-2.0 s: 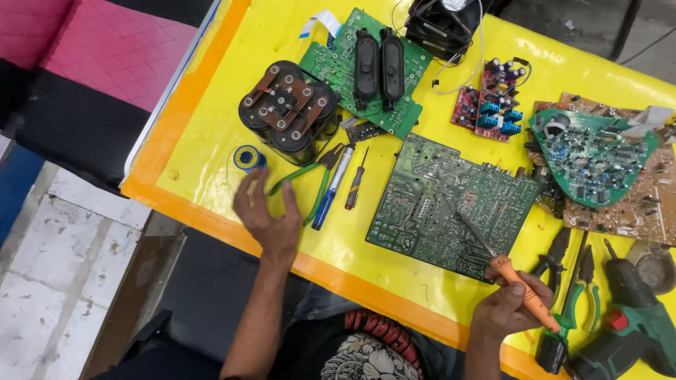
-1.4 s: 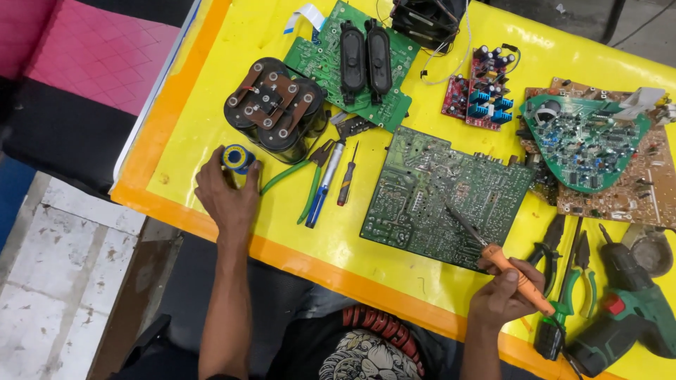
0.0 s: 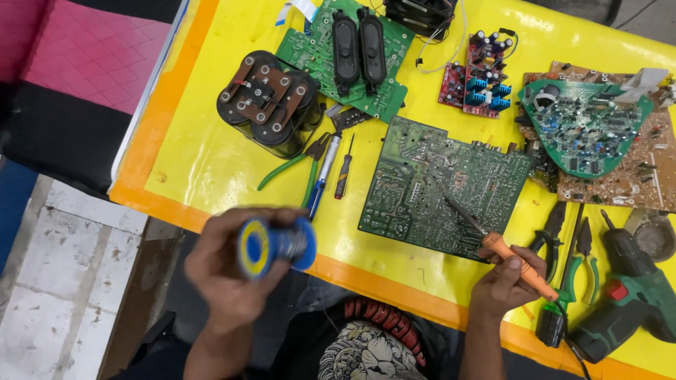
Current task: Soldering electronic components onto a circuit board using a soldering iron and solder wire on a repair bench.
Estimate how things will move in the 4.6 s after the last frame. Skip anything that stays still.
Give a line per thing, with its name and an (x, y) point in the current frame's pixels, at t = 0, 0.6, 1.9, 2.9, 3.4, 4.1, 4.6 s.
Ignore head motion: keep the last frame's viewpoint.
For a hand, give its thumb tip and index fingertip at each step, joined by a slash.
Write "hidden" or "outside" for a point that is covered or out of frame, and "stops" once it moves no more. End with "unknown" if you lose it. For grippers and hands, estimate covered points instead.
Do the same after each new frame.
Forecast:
orange soldering iron: (503, 251) (503, 248) (501, 245) (501, 253) (487, 233) (453, 221) (467, 220)
blue solder wire spool: (275, 246) (358, 165) (359, 155) stops
left hand: (289, 259)/(264, 218) (364, 179)/(356, 149) (340, 231)/(343, 237) (402, 196)/(396, 193) (412, 215)/(407, 211) (422, 227)/(420, 216) (412, 221)/(416, 217)
right hand: (516, 258)/(516, 249) (516, 256)/(514, 248) (515, 252)/(513, 246) (517, 262)/(513, 254) (472, 239)/(484, 240) (432, 221)/(437, 226) (439, 227)/(460, 226)

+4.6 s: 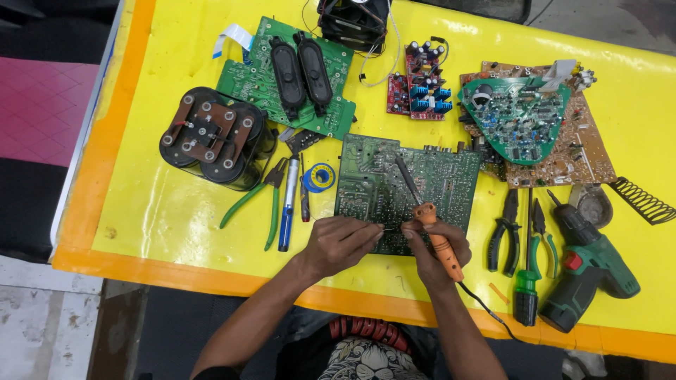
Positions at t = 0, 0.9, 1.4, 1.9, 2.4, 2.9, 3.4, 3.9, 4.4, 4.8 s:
orange soldering iron: (431, 223) (460, 221) (476, 238) (449, 241) (447, 242) (442, 243) stops
left hand: (379, 234)/(382, 229) (379, 229)/(379, 223) (371, 207)/(375, 200) (372, 200)/(379, 193) stops
right hand: (407, 233)/(426, 229) (449, 237)/(456, 213) (496, 264)/(482, 237) (456, 263)/(447, 237) (448, 257)/(441, 233) (444, 259)/(439, 237) (445, 261)/(436, 241) (443, 258)/(435, 238) (440, 255)/(434, 238) (445, 252)/(437, 237)

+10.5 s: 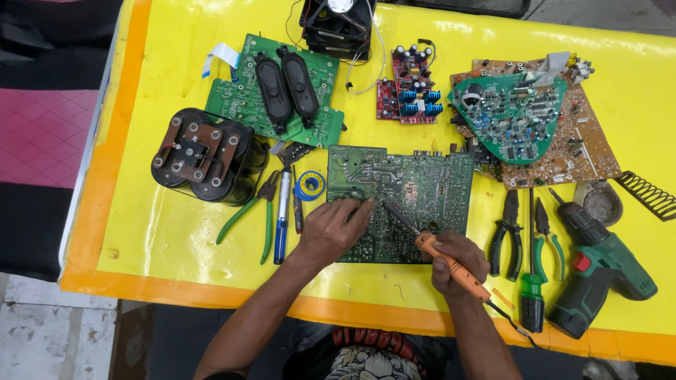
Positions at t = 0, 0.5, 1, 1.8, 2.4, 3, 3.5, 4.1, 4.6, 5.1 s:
orange soldering iron: (434, 249) (432, 249) (473, 233) (450, 243) (444, 245) stops
right hand: (439, 258)/(433, 247) (436, 255)/(430, 244) (490, 253)/(478, 227) (456, 252)/(448, 237) (448, 250)/(439, 237) (447, 255)/(438, 242) (446, 254)/(437, 242) (447, 251)/(439, 241) (456, 255)/(447, 244) (450, 251)/(442, 239)

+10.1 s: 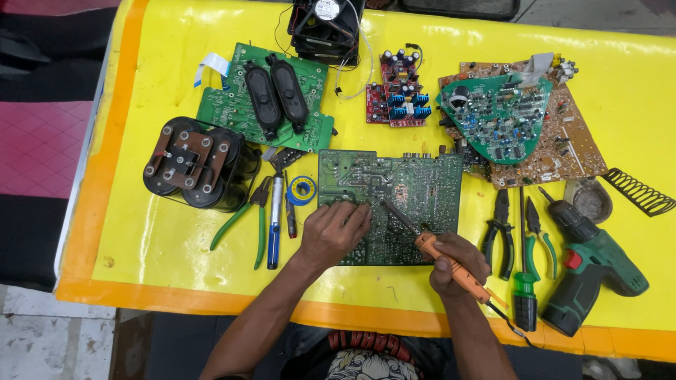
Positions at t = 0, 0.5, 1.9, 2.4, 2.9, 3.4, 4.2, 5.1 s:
orange soldering iron: (434, 249) (431, 248) (427, 250) (426, 250) (426, 251) (417, 257) (424, 252) (418, 254)
right hand: (443, 256)/(436, 246) (442, 253)/(434, 244) (430, 254)/(428, 246) (426, 256)/(424, 248) (428, 261)/(424, 251) (414, 264)/(411, 258) (424, 263)/(421, 255) (413, 260)/(411, 254)

